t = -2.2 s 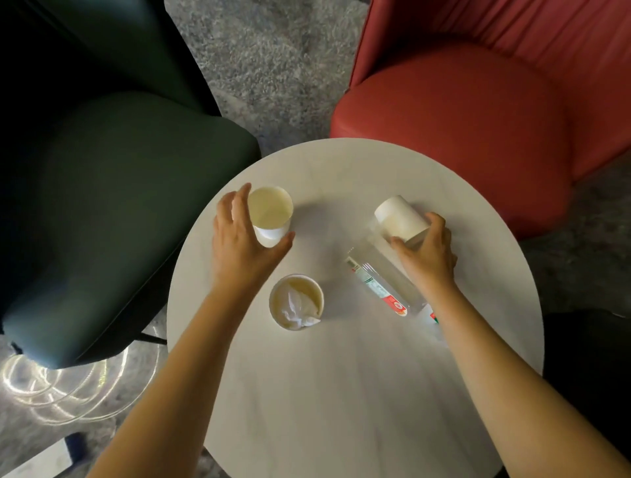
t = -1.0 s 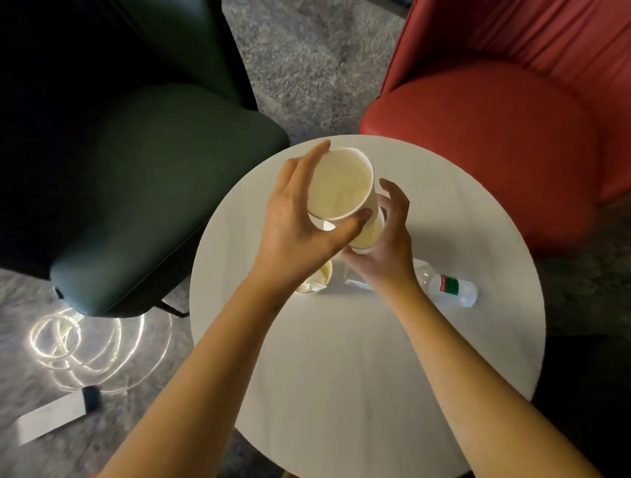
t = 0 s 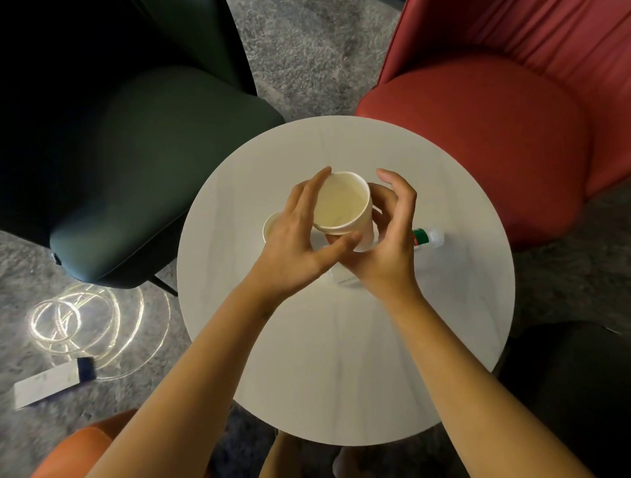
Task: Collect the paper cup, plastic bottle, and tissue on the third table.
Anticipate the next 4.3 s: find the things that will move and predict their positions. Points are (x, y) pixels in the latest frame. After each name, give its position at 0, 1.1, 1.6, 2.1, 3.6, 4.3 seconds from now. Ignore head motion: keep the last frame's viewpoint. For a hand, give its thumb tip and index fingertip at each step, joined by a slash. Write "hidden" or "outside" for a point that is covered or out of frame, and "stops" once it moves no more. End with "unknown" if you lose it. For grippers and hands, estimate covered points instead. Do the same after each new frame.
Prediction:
empty white paper cup: (341, 202) (333, 215) (292, 224) hidden hidden hidden
empty white paper cup: (360, 237) (307, 223) (297, 249) hidden hidden hidden
paper cup with tissue inside: (273, 228) (283, 229) (238, 177) (276, 215) (286, 238) (286, 238)
clear plastic bottle with white cap: (416, 240) (416, 240) (416, 240) (416, 240) (416, 240) (401, 237)
left hand: (360, 228)/(333, 165) (298, 246)/(278, 205) (257, 195)/(234, 147) (291, 238)/(279, 186) (396, 265)/(386, 206) (407, 269)/(381, 223)
right hand: (319, 231)/(379, 171) (313, 231)/(352, 201) (283, 247)/(307, 207) (272, 248)/(301, 205) (394, 257)/(449, 238) (395, 251)/(423, 224)

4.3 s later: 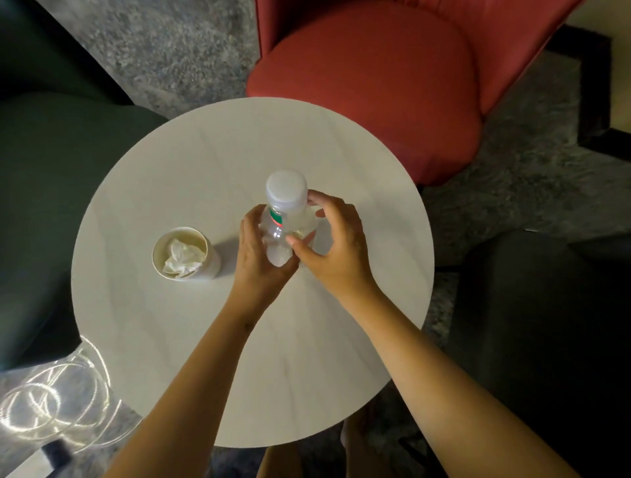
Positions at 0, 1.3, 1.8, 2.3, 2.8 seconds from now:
left hand: (310, 247)/(271, 208) outside outside outside outside
right hand: (285, 234)/(306, 196) outside outside outside outside

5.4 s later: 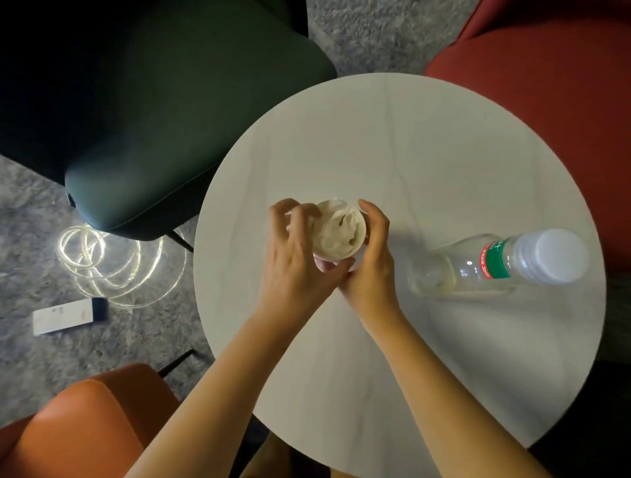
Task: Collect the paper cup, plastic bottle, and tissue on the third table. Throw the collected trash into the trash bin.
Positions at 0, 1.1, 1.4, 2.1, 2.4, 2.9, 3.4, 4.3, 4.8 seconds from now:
paper cup with tissue inside: (337, 232) (348, 60) (372, 167) outside hidden hidden hidden hidden outside
clear plastic bottle with white cap: (491, 264) (491, 264) (494, 283) (80, 154) outside hidden outside hidden outside
crumpled white tissue: (336, 228) (353, 41) (377, 160) outside hidden hidden hidden hidden outside
left hand: (354, 258)/(319, 213) (404, 140)/outside (406, 222)/(369, 109) outside unknown
right hand: (317, 252)/(359, 202) (522, 228)/outside (500, 269)/(550, 213) (44, 123)/outside unknown

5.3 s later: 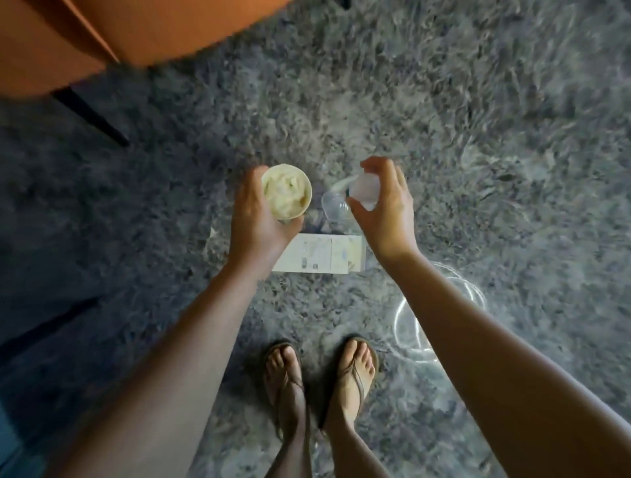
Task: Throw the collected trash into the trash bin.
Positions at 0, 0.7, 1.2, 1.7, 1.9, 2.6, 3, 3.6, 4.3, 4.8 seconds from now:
paper cup with tissue inside: (286, 192) (285, 208) (284, 208) (284, 208) (284, 208) (282, 209) (287, 215) (327, 212) (325, 214) (424, 135)
clear plastic bottle with white cap: (346, 197) (340, 196) (342, 197) (342, 197) (342, 197) (342, 197) (342, 197) (355, 186) (365, 190) (505, 106)
crumpled white tissue: (286, 191) (285, 207) (284, 208) (284, 208) (284, 208) (282, 209) (287, 214) (327, 213) (325, 215) (427, 135)
white and blue cardboard box: (315, 253) (315, 253) (315, 253) (306, 249) (305, 254) (214, 244) (225, 251) (238, 234) (248, 235) (284, 128)
left hand: (301, 216)/(269, 173) (299, 224)/(272, 194) (283, 243)/(245, 193) (300, 278)/(284, 233) (294, 279)/(286, 233) (221, 271)/(177, 256) (234, 268)/(191, 260) (248, 261)/(189, 243) (260, 264)/(205, 239) (297, 182)/(185, 85)
right hand: (351, 202)/(363, 169) (334, 202)/(346, 168) (308, 249)/(317, 204) (325, 278)/(331, 229) (322, 275)/(328, 236) (276, 234)/(280, 180) (284, 236)/(286, 187) (315, 242)/(326, 181) (312, 239)/(328, 189) (395, 179)/(443, 84)

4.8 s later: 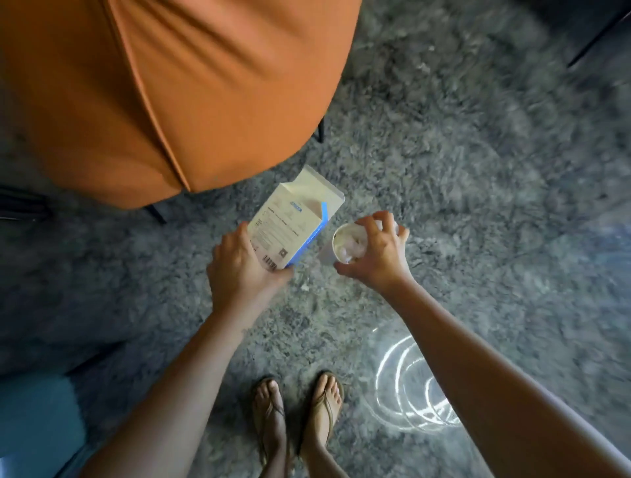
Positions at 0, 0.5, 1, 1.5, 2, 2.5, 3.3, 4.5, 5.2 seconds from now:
paper cup with tissue inside: (350, 243) outside hidden outside outside outside outside outside outside
clear plastic bottle with white cap: (390, 229) (488, 66) outside outside outside outside hidden hidden hidden
crumpled white tissue: (351, 243) outside hidden outside outside outside outside outside hidden
white and blue cardboard box: (282, 230) hidden hidden hidden outside outside outside outside outside
left hand: (291, 268)/(247, 229) outside unknown
right hand: (334, 265)/(355, 224) outside unknown

